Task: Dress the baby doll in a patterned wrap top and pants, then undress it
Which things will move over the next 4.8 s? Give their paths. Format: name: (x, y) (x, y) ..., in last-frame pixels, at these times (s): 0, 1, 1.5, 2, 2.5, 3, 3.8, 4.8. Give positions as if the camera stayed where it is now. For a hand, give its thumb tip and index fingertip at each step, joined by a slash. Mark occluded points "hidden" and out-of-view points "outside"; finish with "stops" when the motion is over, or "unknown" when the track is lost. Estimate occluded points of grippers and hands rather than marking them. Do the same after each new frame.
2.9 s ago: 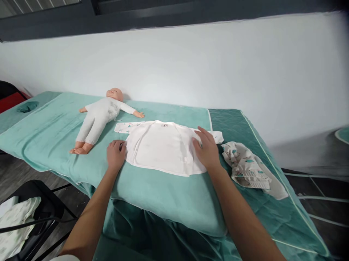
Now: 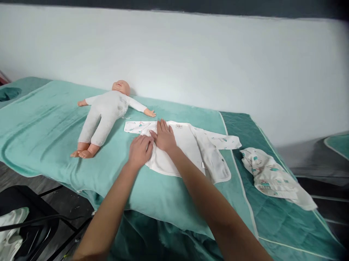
baby doll with white cloth body: (107, 108) (107, 108) (107, 108) (110, 110) (158, 119) (185, 137) (186, 144) (197, 148)
white patterned wrap top: (179, 149) (179, 150) (179, 150) (179, 150) (179, 150) (179, 150) (172, 152) (172, 149)
left hand: (151, 142)/(152, 143) (150, 161)/(147, 166) (105, 135)/(107, 136) (95, 111)/(102, 114) (146, 123)/(149, 120) (171, 138)/(173, 138) (157, 131)/(155, 130) (154, 125)/(155, 129)
right hand: (151, 130)/(158, 122) (188, 190)/(196, 172) (137, 133)/(141, 123) (118, 89)/(127, 94) (163, 91)/(172, 92) (188, 111)/(194, 108) (154, 124)/(157, 119) (158, 126)/(163, 123)

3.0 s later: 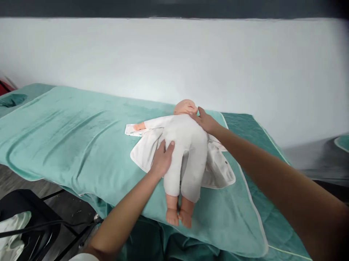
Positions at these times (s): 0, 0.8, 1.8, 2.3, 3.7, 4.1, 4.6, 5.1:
baby doll with white cloth body: (185, 139) (187, 146) (198, 150) (200, 150) (195, 149) (192, 146) stops
white patterned wrap top: (185, 154) (174, 154) (174, 151) (173, 150) (196, 152) (188, 147) (191, 148) (185, 146)
left hand: (171, 140)/(173, 140) (157, 134)/(155, 133) (155, 128)/(155, 131) (150, 129)/(147, 131) (201, 120)/(196, 126) (186, 163)/(183, 156) (195, 160)/(195, 164) (193, 128)/(189, 121)
right hand: (189, 113)/(194, 110) (154, 126)/(158, 121) (159, 129)/(164, 125) (178, 120)/(180, 115) (206, 136)/(205, 125) (205, 136)/(205, 125) (204, 138)/(204, 127) (220, 133)/(213, 137)

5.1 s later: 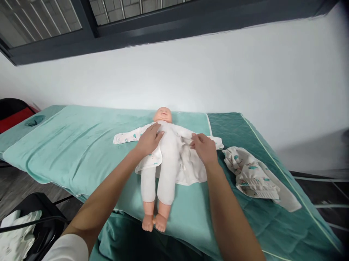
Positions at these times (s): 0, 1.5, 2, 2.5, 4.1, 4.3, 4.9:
baby doll with white cloth body: (163, 148) (155, 145) (156, 145) (160, 148) stops
white patterned wrap top: (165, 149) hidden (172, 145) (162, 141) (159, 147) (159, 147) (162, 146)
left hand: (162, 132)/(162, 126) (182, 138)/(182, 135) (183, 132)/(186, 125) (160, 121)/(165, 121) (135, 168)/(136, 170) (134, 171)/(133, 171) (145, 134)/(150, 135)

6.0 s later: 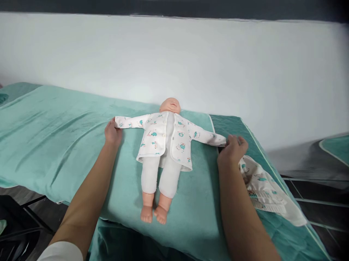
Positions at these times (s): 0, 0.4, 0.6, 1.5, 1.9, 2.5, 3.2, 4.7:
white patterned wrap top: (167, 138) (167, 138) (166, 138) (165, 136) (165, 137) (168, 139) (168, 141) (156, 180)
white patterned baby pants: (264, 187) (264, 187) (264, 187) (264, 187) (264, 187) (264, 187) (264, 187) (258, 182)
left hand: (113, 120)/(116, 118) (121, 122)/(119, 118) (120, 122)/(120, 119) (143, 146)/(145, 139) (140, 158)/(146, 151) (143, 158)/(146, 152) (127, 136)/(131, 136) (141, 167)/(143, 165)
right hand: (229, 135)/(232, 134) (179, 124)/(182, 125) (172, 119)/(177, 122) (178, 167)/(180, 160) (182, 163)/(187, 158) (189, 166)/(193, 158) (207, 153)/(204, 153) (265, 200)/(259, 194)

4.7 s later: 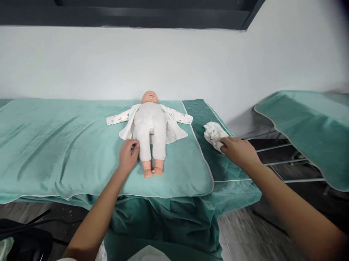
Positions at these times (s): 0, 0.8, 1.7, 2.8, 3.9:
white patterned baby pants: (217, 137) (149, 162) (151, 191) (158, 170) (153, 167)
left hand: (137, 145)/(139, 144) (131, 125)/(131, 123) (144, 139)/(145, 139) (165, 162)/(165, 153) (159, 152)/(162, 146)
right hand: (222, 146)/(218, 144) (181, 104)/(165, 93) (164, 167)/(166, 162) (172, 126)/(164, 125) (163, 141)/(155, 134)

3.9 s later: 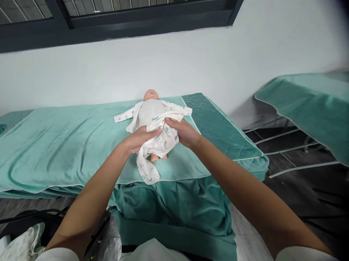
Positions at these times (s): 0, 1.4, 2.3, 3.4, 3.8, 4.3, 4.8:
white patterned baby pants: (158, 144) (158, 164) (158, 146) (159, 139) (160, 129) (156, 132) (153, 134)
right hand: (164, 121)/(158, 119) (167, 153)/(166, 154) (175, 135)/(177, 135) (174, 130)/(172, 123) (165, 119)/(164, 117) (153, 121)/(152, 123) (155, 132)/(150, 126)

